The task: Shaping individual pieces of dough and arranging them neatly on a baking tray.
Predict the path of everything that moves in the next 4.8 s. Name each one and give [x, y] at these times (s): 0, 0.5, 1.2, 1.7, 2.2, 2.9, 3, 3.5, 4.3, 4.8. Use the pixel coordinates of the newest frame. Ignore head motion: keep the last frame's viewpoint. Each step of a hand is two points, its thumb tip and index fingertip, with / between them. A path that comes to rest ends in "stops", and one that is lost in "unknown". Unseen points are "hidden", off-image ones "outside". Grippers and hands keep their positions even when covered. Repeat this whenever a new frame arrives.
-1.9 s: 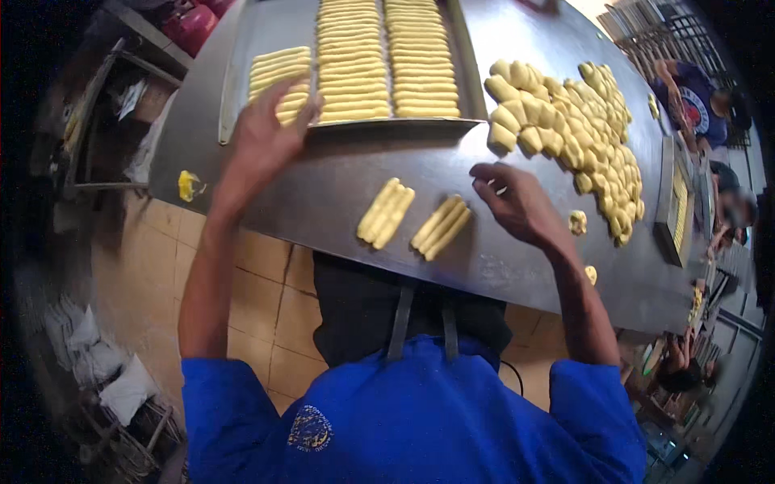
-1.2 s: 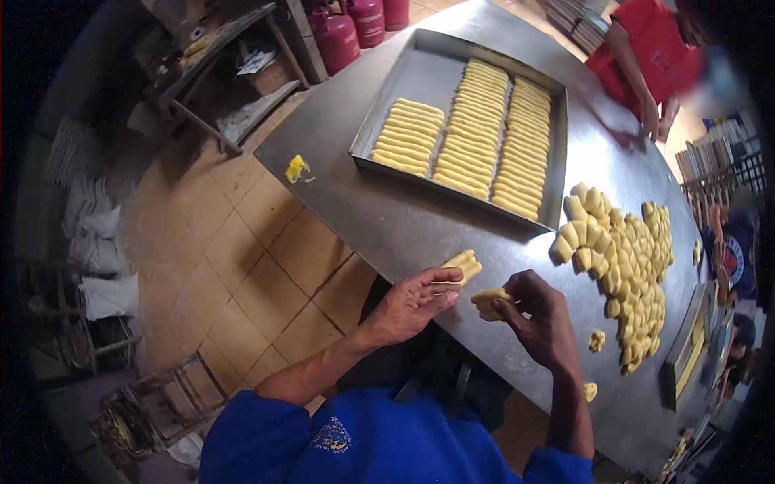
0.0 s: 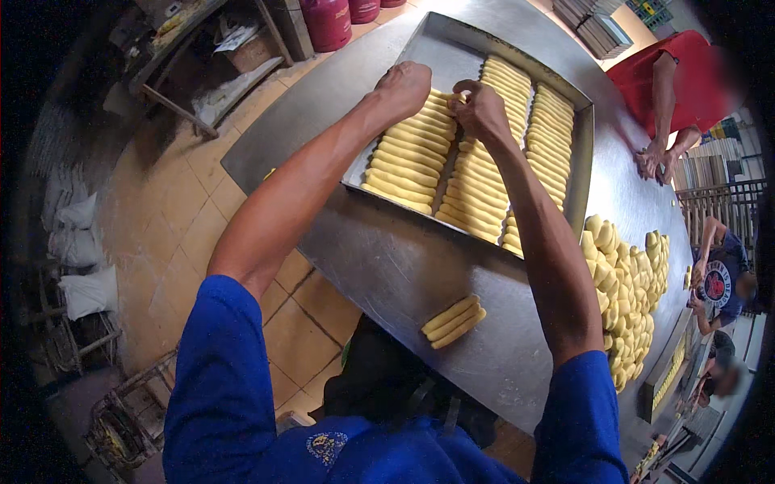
bunch of three dough sticks: [454, 321] [454, 321] [454, 321] [454, 321] [447, 317] [480, 148] [471, 101] [439, 81] [440, 87] [427, 78]
left hand: [407, 87]/[416, 83] [408, 107]/[409, 90] [437, 84]/[402, 83] [432, 138]/[413, 116] [431, 342]/[430, 311] [449, 149]/[441, 115] [443, 92]/[440, 74] [415, 62]/[424, 57] [446, 53]/[422, 72] [419, 36]/[412, 67]
right hand: [448, 102]/[454, 92] [457, 131]/[456, 105] [445, 138]/[451, 113] [510, 191]/[505, 177] [466, 305]/[477, 289] [519, 149]/[514, 126] [499, 106]/[495, 89] [452, 81]/[457, 74] [458, 118]/[461, 94] [445, 122]/[455, 93]

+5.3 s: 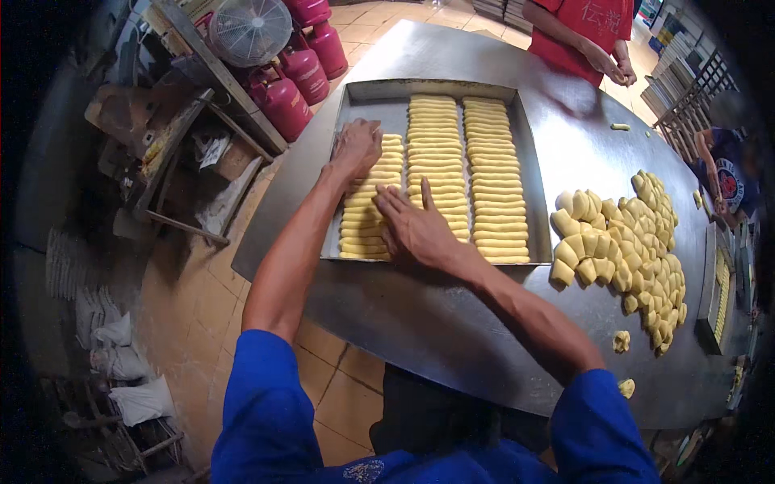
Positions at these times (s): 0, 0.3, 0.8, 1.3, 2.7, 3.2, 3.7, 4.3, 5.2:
bunch of three dough sticks: [390, 142] [410, 143] [404, 147] stops
yellow dough piece: hidden hidden [561, 285] [542, 374] [543, 359] [546, 360] [545, 358] [545, 351] [551, 353]
yellow dough piece: hidden hidden [574, 253] [574, 253] [574, 253] [574, 253] [574, 253] [574, 253] [575, 327]
left hand: [387, 135]/[384, 125] [404, 139]/[403, 132] outside/[568, 453] [529, 376]/[529, 344] [531, 350]/[515, 334] [536, 356]/[513, 336] [540, 353]/[514, 330] [539, 340]/[512, 315] [538, 343]/[525, 320]
right hand: [392, 223]/[388, 193] [438, 294]/[429, 257] [567, 284]/[572, 291] [534, 361]/[546, 348] [554, 356]/[569, 344] [548, 356]/[563, 339] [551, 352]/[565, 343] [552, 345]/[565, 337] [577, 333]/[580, 331]

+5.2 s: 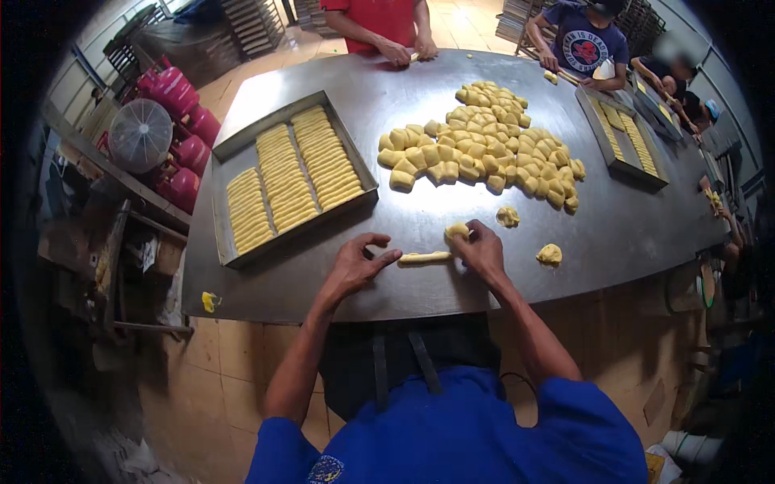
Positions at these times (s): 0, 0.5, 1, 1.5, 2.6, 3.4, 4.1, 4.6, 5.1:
yellow dough piece: [457, 232] [427, 243] [426, 232] [427, 236] [428, 231] [424, 228] [426, 227] [424, 232] [422, 248]
left hand: [402, 254]/[389, 246] [422, 244]/[427, 245] [420, 229]/[418, 230] [414, 234]/[394, 231] [424, 228]/[392, 226] [416, 242]/[384, 242] [406, 243]/[388, 236] [401, 235]/[405, 219] [409, 268]/[408, 247]
right hand: [449, 232]/[459, 231] [437, 253]/[435, 239] [430, 235]/[431, 226] [443, 229]/[457, 220] [434, 221]/[450, 213] [434, 239]/[455, 236] [446, 238]/[458, 232] [447, 230]/[448, 228] [456, 230]/[454, 226]

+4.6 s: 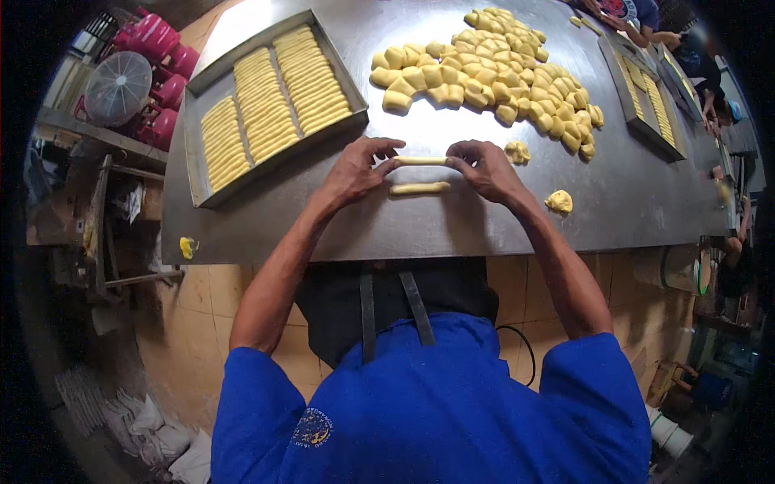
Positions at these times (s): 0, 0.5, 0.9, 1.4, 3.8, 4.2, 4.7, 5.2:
yellow dough piece: [421, 161] [419, 180] stops
yellow dough piece: hidden hidden [465, 102] [498, 124] [409, 153] [409, 153] [419, 152] [428, 152]
left hand: [395, 163]/[400, 145] [402, 200]/[402, 176] [393, 195]/[386, 168] [378, 186]/[374, 166] [304, 365]/[466, 237] [390, 128]/[386, 130] [416, 154]/[386, 151] [415, 158]/[384, 155]
right hand: [448, 161]/[449, 158] [458, 162]/[456, 156] [455, 105]/[466, 111] [486, 135]/[498, 139] [441, 143]/[453, 142] [439, 148]/[457, 142] [430, 157]/[446, 138] [429, 156]/[443, 138]

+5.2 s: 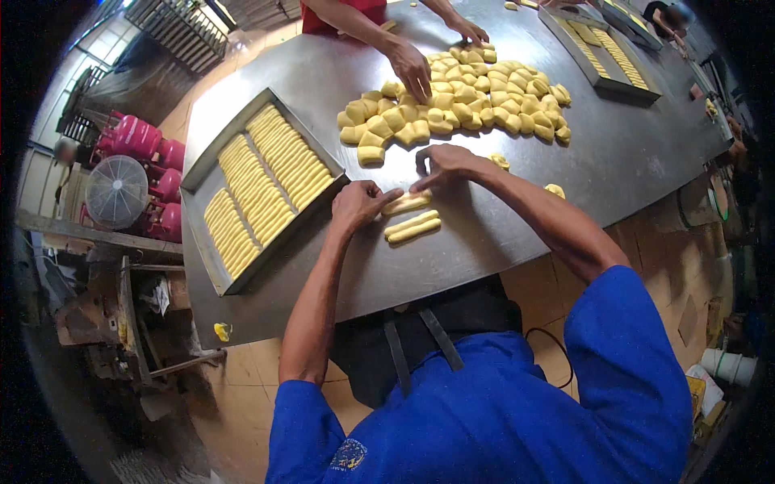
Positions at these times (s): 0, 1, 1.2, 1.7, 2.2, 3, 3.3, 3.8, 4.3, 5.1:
yellow dough piece: [414, 231] [414, 231] [414, 231] [414, 231] [414, 231] [414, 231] [414, 231] [416, 231] [404, 220] [369, 275]
yellow dough piece: [412, 221] [412, 221] [412, 221] [412, 221] [412, 221] [412, 221] [412, 221] [413, 222] [399, 210] [365, 270]
yellow dough piece: [407, 202] [403, 198] [407, 197] [406, 194] [399, 196] [395, 195] [410, 209] [410, 215] [393, 200] [360, 265]
left hand: [406, 201]/[378, 206] [407, 196]/[372, 203] [404, 194]/[372, 203] [401, 189]/[369, 198] [406, 189]/[374, 194] [389, 202]/[381, 180] [393, 216]/[391, 201] [407, 237]/[397, 214] [382, 261]/[342, 221] [374, 265]/[340, 246]
right hand: [419, 195]/[428, 173] [408, 185]/[424, 169] [410, 185]/[424, 168] [408, 184]/[421, 167] [411, 179]/[424, 167] [422, 185]/[416, 173] [434, 196]/[430, 186] [448, 214]/[432, 200] [389, 207]/[392, 202] [525, 152]/[529, 154]

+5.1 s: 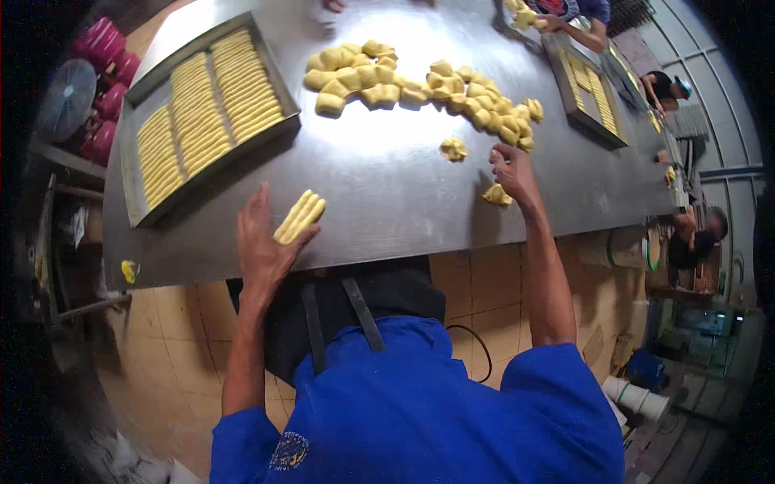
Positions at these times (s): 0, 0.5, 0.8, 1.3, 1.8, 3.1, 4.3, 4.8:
rough yellow dough lump: [453, 149] [380, 171] [373, 182] [394, 185] [397, 183] [394, 173] [396, 171] hidden
yellow dough piece: hidden hidden hidden hidden hidden hidden [409, 119] [408, 143]
left hand: [304, 219]/[273, 190] [363, 168]/[371, 165] [368, 175]/[377, 178] [394, 186]/[378, 184] [390, 181]/[362, 176] [393, 170]/[354, 163] [370, 146]/[352, 148] [398, 142]/[406, 140]
right hand: [485, 146]/[487, 149] [388, 176]/[388, 160] [382, 178]/[380, 166] [401, 187]/[408, 182] [414, 183]/[430, 173] [406, 166]/[422, 162] [410, 117]/[423, 114] [417, 163]/[416, 139]

